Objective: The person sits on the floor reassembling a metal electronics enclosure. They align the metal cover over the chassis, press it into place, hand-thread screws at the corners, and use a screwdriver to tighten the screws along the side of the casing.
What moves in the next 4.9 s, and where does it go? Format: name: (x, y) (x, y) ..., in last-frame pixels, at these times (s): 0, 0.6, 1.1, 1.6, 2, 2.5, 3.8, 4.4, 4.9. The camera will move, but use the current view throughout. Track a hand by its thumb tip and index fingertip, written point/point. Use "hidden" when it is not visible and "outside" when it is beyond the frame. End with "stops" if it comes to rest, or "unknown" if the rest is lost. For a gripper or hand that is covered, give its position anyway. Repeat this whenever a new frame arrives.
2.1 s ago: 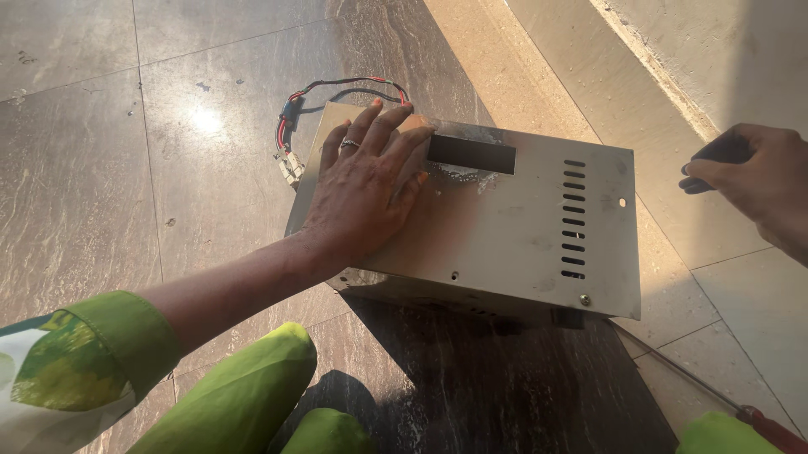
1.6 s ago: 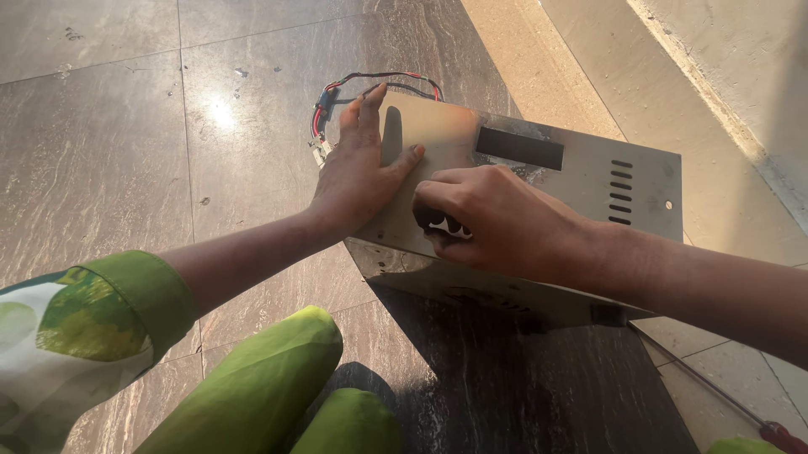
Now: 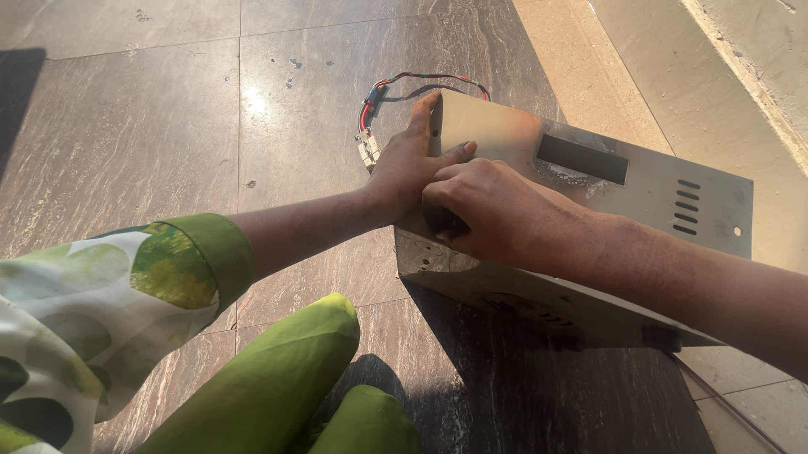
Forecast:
left hand: (473, 151)/(432, 94) (470, 149)/(432, 92) (453, 147)/(429, 96) (455, 145)/(430, 91) (457, 146)/(432, 92) (461, 146)/(434, 94) (454, 146)/(433, 93) (457, 145)/(433, 93) (463, 143)/(438, 88)
right hand: (450, 239)/(439, 216) (446, 247)/(433, 210) (441, 238)/(442, 217) (439, 237)/(443, 223) (437, 240)/(442, 225) (437, 237)/(436, 232) (431, 232)/(431, 222) (440, 238)/(444, 216) (448, 239)/(438, 216)

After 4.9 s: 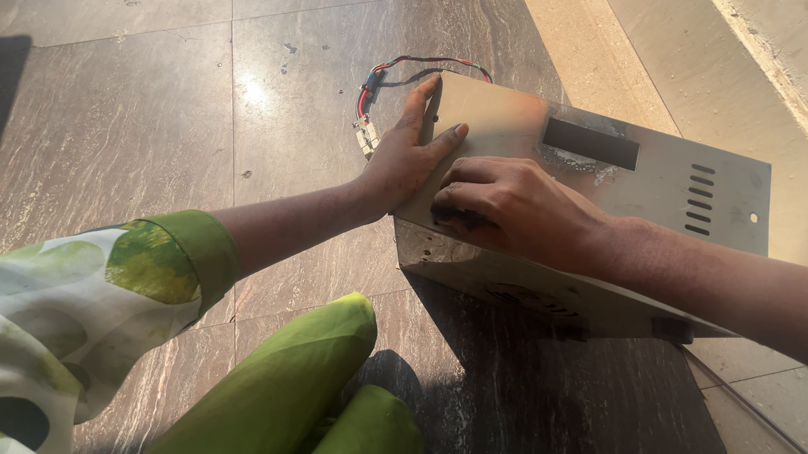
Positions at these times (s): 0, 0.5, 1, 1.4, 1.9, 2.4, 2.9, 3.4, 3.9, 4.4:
small metal screw: (434, 222) (433, 223) (427, 223) (422, 223) (424, 223) (426, 222) (422, 226) (416, 231) hidden hidden
left hand: (464, 129)/(438, 72) (464, 131)/(439, 77) (463, 131)/(437, 74) (460, 129)/(435, 77) (458, 130)/(435, 79) (457, 129)/(434, 77) (453, 129)/(430, 73) (448, 127)/(431, 79) (443, 133)/(425, 79) (434, 131)/(425, 84)
right hand: (450, 228)/(439, 205) (445, 230)/(437, 216) (461, 221)/(441, 206) (438, 223)/(438, 200) (437, 228)/(448, 214) (432, 228)/(439, 207) (436, 235)/(442, 205) (427, 234)/(431, 208) (415, 232)/(425, 215) (417, 230)/(411, 208)

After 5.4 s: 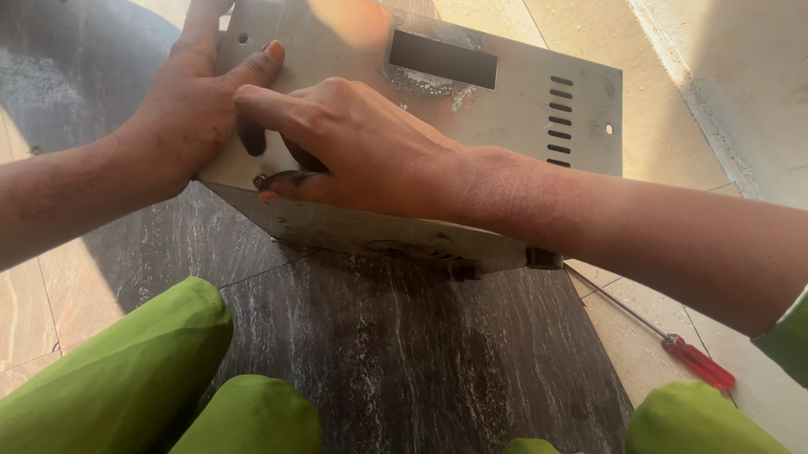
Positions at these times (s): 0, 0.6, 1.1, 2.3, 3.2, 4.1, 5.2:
red-handled screwdriver: (651, 328) (651, 328) (651, 328) (651, 328) (651, 328) (651, 328) (697, 172)
small metal screw: (260, 182) (249, 184) hidden hidden hidden (272, 146) (272, 146)
left hand: (268, 59)/(253, 18) (251, 49)/(255, 61) (269, 83)/(280, 93) (264, 62)/(273, 83) (264, 52)/(271, 62) (267, 63)/outside (399, 235)/(452, 162)
right hand: (273, 190)/(276, 152) (262, 175)/(249, 148) (267, 169)/(272, 156) (236, 175)/(252, 135) (255, 171)/(271, 143) (631, 222)/(644, 215) (677, 185)/(691, 155)

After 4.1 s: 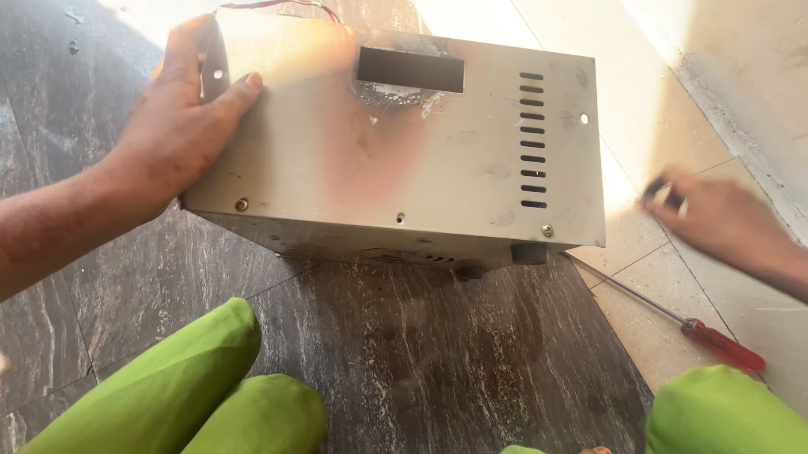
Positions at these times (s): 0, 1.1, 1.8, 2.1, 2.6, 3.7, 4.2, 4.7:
red-handled screwdriver: (669, 313) (697, 149) outside outside outside outside outside outside
left hand: (258, 89)/(216, 24) (397, 241)/(442, 164) (484, 147)/(497, 131) (543, 154)/(571, 116) (569, 141)/(600, 106) (535, 128)/(536, 114) (535, 166)/(552, 146) (538, 165)/(555, 144)
right hand: (643, 205)/(657, 197) (683, 164)/(695, 131) (633, 60)/(547, 62) outside outside unknown

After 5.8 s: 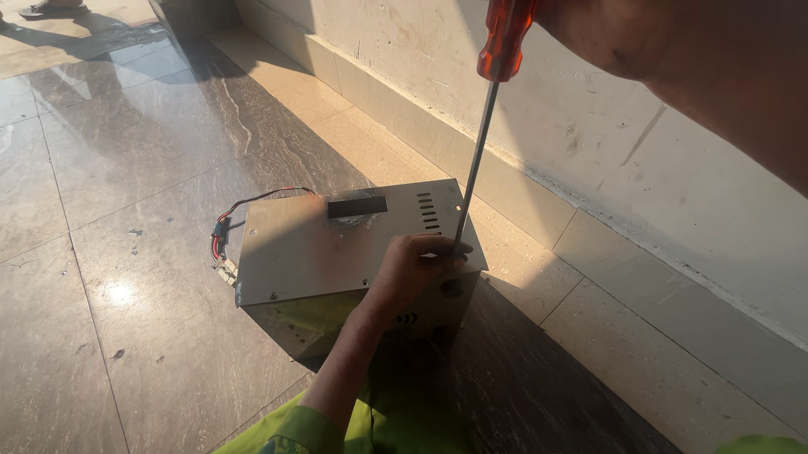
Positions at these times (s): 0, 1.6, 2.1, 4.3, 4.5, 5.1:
red-handled screwdriver: (487, 116) (480, 109) (485, 100) (513, 102) (483, 97) (455, 98)
left hand: (460, 262)/(466, 247) (465, 258)/(464, 247) (455, 253)/(457, 241) (457, 243)/(458, 234) stops
right hand: outside/(553, 24) outside outside unknown

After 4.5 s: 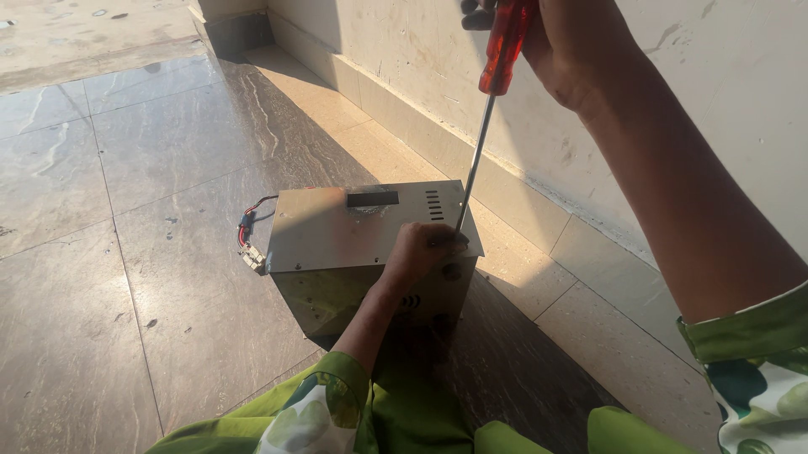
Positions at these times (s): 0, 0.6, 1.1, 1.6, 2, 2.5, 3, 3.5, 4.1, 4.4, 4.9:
red-handled screwdriver: (489, 111) (465, 111) (475, 117) (484, 124) (477, 128) (486, 134) (483, 126) (485, 126) (477, 125) (485, 123) (477, 122)
right hand: outside outside/(475, 63) (510, 40)/(467, 88) (485, 97)/(466, 112) (473, 115)/(461, 101) (473, 128)/(468, 119) (462, 140)/(474, 137) (468, 144)/(478, 138) (462, 173)/(457, 160) (469, 165)/(466, 154) (470, 179)/(461, 169)

